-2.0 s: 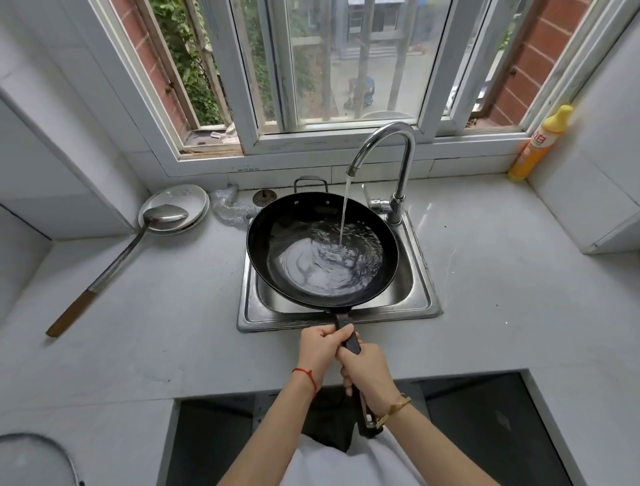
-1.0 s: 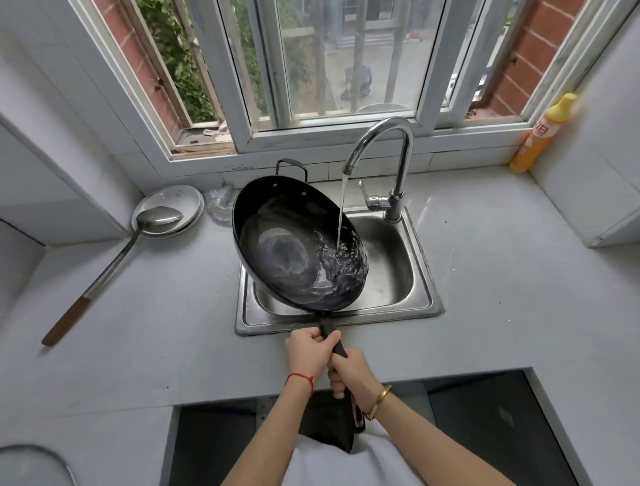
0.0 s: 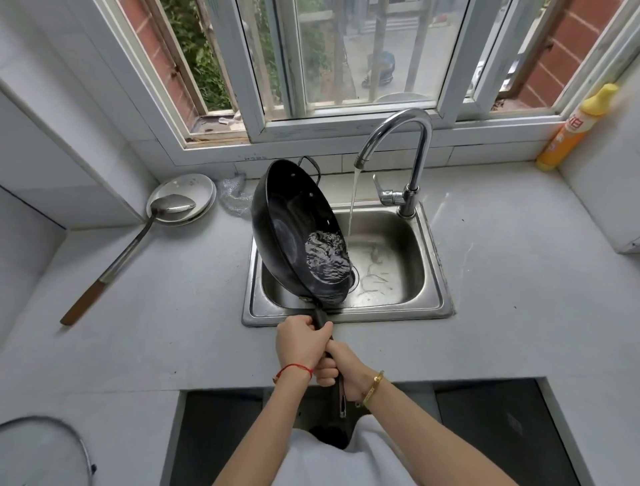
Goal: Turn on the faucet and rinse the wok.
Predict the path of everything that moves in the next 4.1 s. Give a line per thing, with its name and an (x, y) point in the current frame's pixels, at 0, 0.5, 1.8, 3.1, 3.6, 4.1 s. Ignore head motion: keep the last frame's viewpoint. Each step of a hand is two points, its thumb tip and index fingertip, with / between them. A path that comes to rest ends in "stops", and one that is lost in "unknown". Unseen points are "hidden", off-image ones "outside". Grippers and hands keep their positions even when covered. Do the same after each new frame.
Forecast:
black wok: (301, 234) (304, 233) (319, 234) (353, 225) (346, 214) (337, 216)
left hand: (329, 323)/(319, 340) (333, 316)/(346, 320) (347, 323)/(343, 323) (369, 304)/(363, 305) (363, 292)/(357, 291) (358, 298)/(350, 291)
right hand: (315, 344)/(327, 357) (318, 351)/(345, 358) (326, 343)/(334, 357) (346, 323)/(357, 339) (340, 314)/(354, 326) (335, 319)/(348, 333)

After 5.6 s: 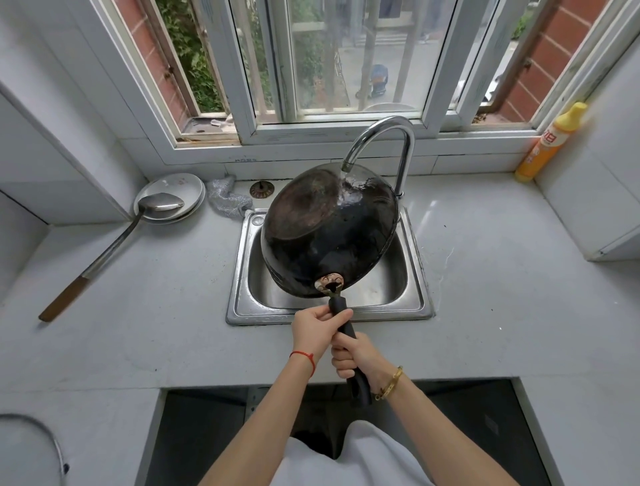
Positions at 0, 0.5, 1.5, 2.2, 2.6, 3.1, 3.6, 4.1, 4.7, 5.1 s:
black wok: (329, 230) (326, 239) (331, 232) (332, 235) (331, 238) (327, 246) (326, 246) (322, 234) (317, 228) (318, 230)
left hand: (351, 311)/(346, 307) (348, 320)/(342, 315) (353, 311)/(347, 308) (352, 312)/(346, 308) (350, 318)/(345, 314) (347, 329)/(343, 324) (346, 329)/(341, 324) (342, 312)/(337, 309) (338, 304)/(335, 304) (338, 308)/(334, 305)
right hand: (326, 335)/(341, 349) (323, 344)/(338, 356) (329, 333)/(342, 345) (330, 332)/(343, 346) (329, 339)/(340, 353) (327, 349)/(337, 363) (325, 351)/(335, 362) (319, 335)/(332, 346) (315, 325)/(329, 337) (315, 329)/(327, 342)

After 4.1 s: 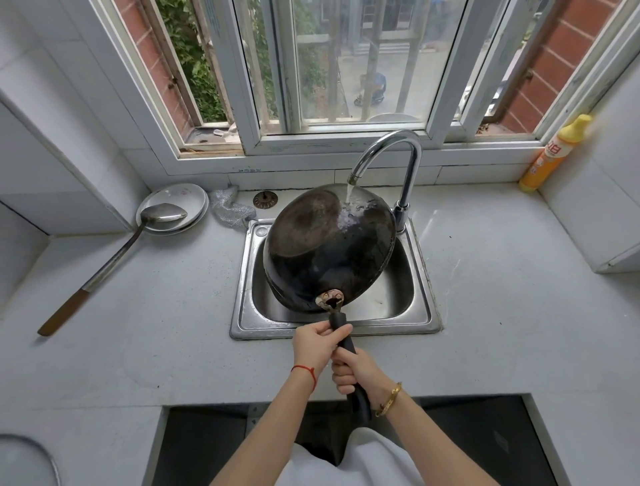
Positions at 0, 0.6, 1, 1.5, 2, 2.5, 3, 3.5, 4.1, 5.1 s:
black wok: (329, 248) (324, 241) (325, 243) (325, 245) (308, 250) (297, 239) (316, 239) (328, 247) (318, 254) (321, 264)
left hand: (350, 327)/(344, 324) (346, 319)/(342, 319) (346, 323)/(342, 319) (348, 326)/(345, 323) (342, 334)/(344, 334) (337, 328)/(345, 329) (362, 337)/(360, 327) (358, 339)/(360, 330) (340, 345)/(347, 339) (339, 358)/(337, 348)
right hand: (327, 351)/(341, 363) (323, 341)/(337, 355) (323, 345)/(335, 359) (326, 350)/(337, 362) (328, 362)/(332, 366) (329, 352)/(330, 363) (340, 346)/(339, 351) (346, 348)/(348, 352) (325, 356)/(323, 362) (327, 372)/(326, 379)

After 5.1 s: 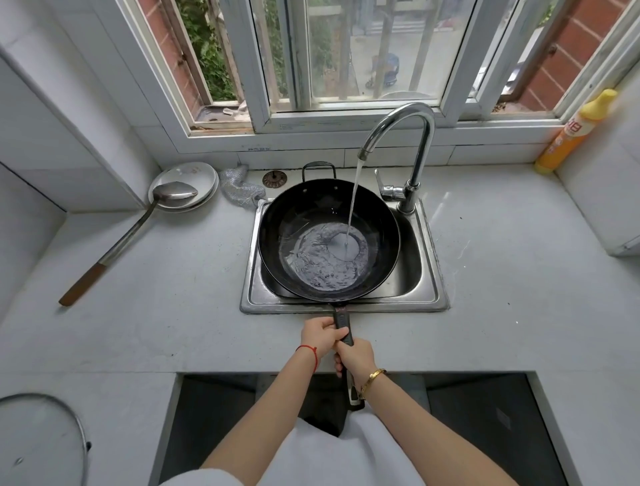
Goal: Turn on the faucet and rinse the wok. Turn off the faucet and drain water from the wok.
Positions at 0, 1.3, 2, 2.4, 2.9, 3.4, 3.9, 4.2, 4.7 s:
right hand: (334, 345)/(333, 351) (335, 342)/(333, 351) (380, 220)/(369, 217) (378, 187)/(371, 184) (372, 193)/(374, 171) (379, 198)/(379, 187) (380, 273)/(382, 283) (345, 343)/(353, 351) (332, 339)/(330, 354)

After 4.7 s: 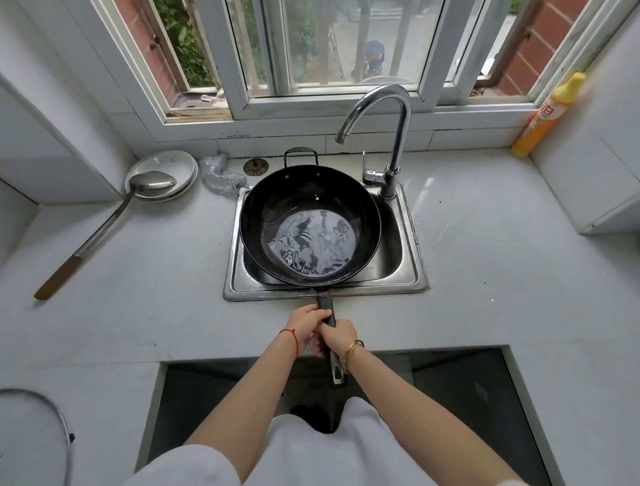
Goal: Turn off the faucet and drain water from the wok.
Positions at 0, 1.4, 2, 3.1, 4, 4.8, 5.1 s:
black wok: (310, 226) (310, 228) (302, 215) (308, 217) (312, 221) (292, 206) (285, 210)
left hand: (329, 314)/(330, 312) (338, 309)/(343, 308) (348, 307)/(353, 304) (353, 308)/(357, 305) (352, 310)/(358, 308) (328, 303)/(324, 312) (315, 302)/(304, 317)
right hand: (315, 322)/(313, 336) (324, 323)/(325, 333) (333, 319)/(334, 334) (338, 324)/(340, 335) (340, 327)/(341, 337) (316, 321)/(320, 330) (304, 323)/(311, 330)

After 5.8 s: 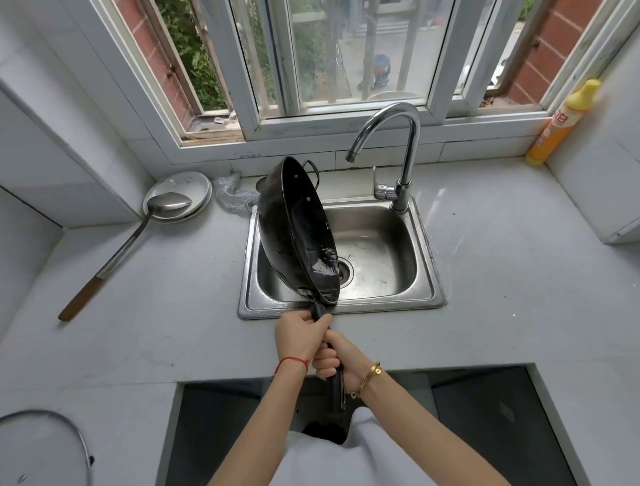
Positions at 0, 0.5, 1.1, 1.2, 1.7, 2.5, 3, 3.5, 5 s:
black wok: (298, 231) (302, 228) (305, 227) (305, 228) (304, 197) (297, 202) (297, 204) (292, 216) (292, 208)
left hand: (327, 316)/(320, 335) (330, 308)/(344, 313) (336, 310)/(346, 316) (337, 311)/(347, 315) (330, 293)/(336, 301) (323, 300)/(330, 307) (327, 303)/(333, 308) (324, 315)/(334, 319) (329, 311)/(338, 316)
right hand: (311, 334)/(328, 348) (316, 339)/(344, 347) (326, 338)/(328, 344) (325, 338)/(329, 344) (313, 325)/(319, 333) (308, 338)/(317, 345) (310, 341)/(319, 349) (315, 355)/(317, 359) (319, 352)/(325, 358)

